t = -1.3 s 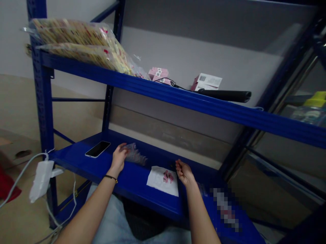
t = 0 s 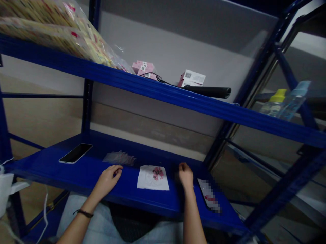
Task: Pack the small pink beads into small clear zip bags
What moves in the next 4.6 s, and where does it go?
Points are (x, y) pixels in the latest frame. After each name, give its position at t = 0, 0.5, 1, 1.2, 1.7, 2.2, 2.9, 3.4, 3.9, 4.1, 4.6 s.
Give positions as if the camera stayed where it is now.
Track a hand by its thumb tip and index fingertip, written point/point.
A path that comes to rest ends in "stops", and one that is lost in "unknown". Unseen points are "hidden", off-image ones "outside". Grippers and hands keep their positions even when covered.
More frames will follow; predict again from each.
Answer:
small clear zip bag: (184, 181) (184, 180) (163, 183) (151, 186) (145, 185) (142, 192) (132, 193) (125, 194) (119, 179) (117, 172) (115, 157)
left hand: (121, 170)/(123, 169) (122, 171)/(124, 170) (157, 186)/(160, 182) (153, 185)/(154, 182) (149, 186)/(150, 186) (147, 188)/(150, 193) (150, 188)/(149, 197) (129, 181)/(134, 178) unknown
right hand: (181, 167)/(178, 167) (194, 182)/(193, 181) (166, 183)/(165, 184) (151, 188)/(149, 186) (149, 188)/(147, 184) (148, 190)/(144, 189) (147, 192)/(144, 193) (138, 198)/(137, 195) (150, 194)/(144, 194) (166, 166)/(164, 172) (158, 165)/(158, 168)

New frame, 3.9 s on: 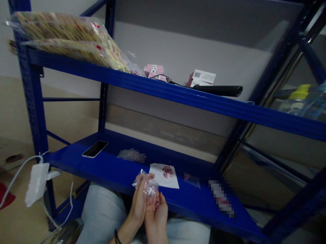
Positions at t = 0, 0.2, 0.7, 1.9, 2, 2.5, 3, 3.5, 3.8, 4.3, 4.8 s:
small clear zip bag: (134, 171) (131, 166) (128, 153) hidden hidden hidden hidden hidden hidden hidden hidden
small clear zip bag: (192, 180) (192, 180) (192, 180) (192, 180) (192, 180) (193, 179) (193, 180) (194, 180) (196, 177) (165, 182) (160, 182)
right hand: (160, 190)/(154, 190) (175, 165)/(173, 170) (167, 163)/(167, 167) (200, 177)/(200, 178) (198, 178)/(199, 179) (200, 181)/(200, 180) (200, 180)/(200, 178) (198, 179)/(198, 177) (197, 173)/(196, 173) (163, 182)/(159, 180) (158, 184)/(157, 181)

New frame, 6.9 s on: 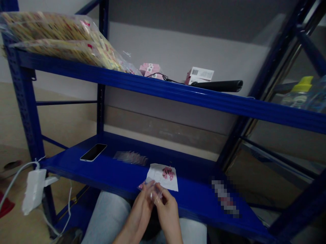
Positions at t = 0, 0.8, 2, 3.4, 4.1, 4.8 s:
small clear zip bag: (150, 190) (152, 179) (129, 157) hidden hidden hidden
small clear zip bag: hidden hidden hidden (144, 195) (153, 173) (159, 177)
left hand: (146, 187)/(153, 183) (145, 168)/(148, 165) (127, 160)/(129, 156) (144, 212)/(151, 189) (157, 177)/(158, 164) (165, 181)/(164, 169)
right hand: (154, 193)/(155, 184) (164, 181)/(163, 183) (162, 165)/(161, 168) (153, 215)/(140, 206) (172, 178)/(171, 178) (174, 177)/(172, 178)

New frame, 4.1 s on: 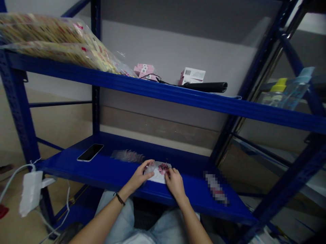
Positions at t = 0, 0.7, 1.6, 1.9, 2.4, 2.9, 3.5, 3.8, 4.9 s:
small clear zip bag: (150, 170) (155, 173) (152, 174) (152, 174) (153, 173) (154, 174) (154, 174) (158, 172) (158, 171)
left hand: (153, 173)/(154, 162) (161, 176)/(160, 165) (156, 169)/(157, 163) (156, 170)/(158, 165) (158, 172)/(160, 166) (159, 172)/(161, 166) (158, 172)/(160, 166) (161, 173)/(161, 167) (162, 174)/(162, 166)
right hand: (168, 174)/(167, 174) (170, 173)/(168, 174) (168, 172)/(166, 173) (168, 172)/(165, 172) (168, 164)/(166, 166) (173, 174)/(170, 176) (170, 172)/(168, 174) (169, 172)/(167, 173) (172, 166)/(171, 168)

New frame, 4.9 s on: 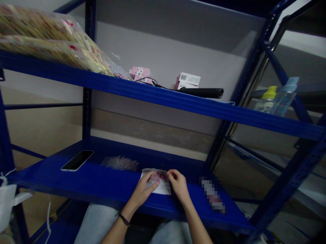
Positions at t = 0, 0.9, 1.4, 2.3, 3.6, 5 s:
small clear zip bag: (153, 180) (146, 182) (147, 184) (139, 215) (183, 177) (184, 177)
small clear zip bag: hidden hidden hidden hidden (118, 161) (155, 181)
left hand: (158, 183)/(157, 174) (149, 176)/(152, 170) (148, 176)/(155, 175) (141, 204)/(139, 212) (116, 165)/(118, 155) (159, 186)/(157, 174)
right hand: (168, 173)/(166, 175) (162, 160)/(160, 162) (157, 178)/(152, 179) (148, 207)/(149, 210) (191, 176)/(189, 177) (166, 175)/(164, 177)

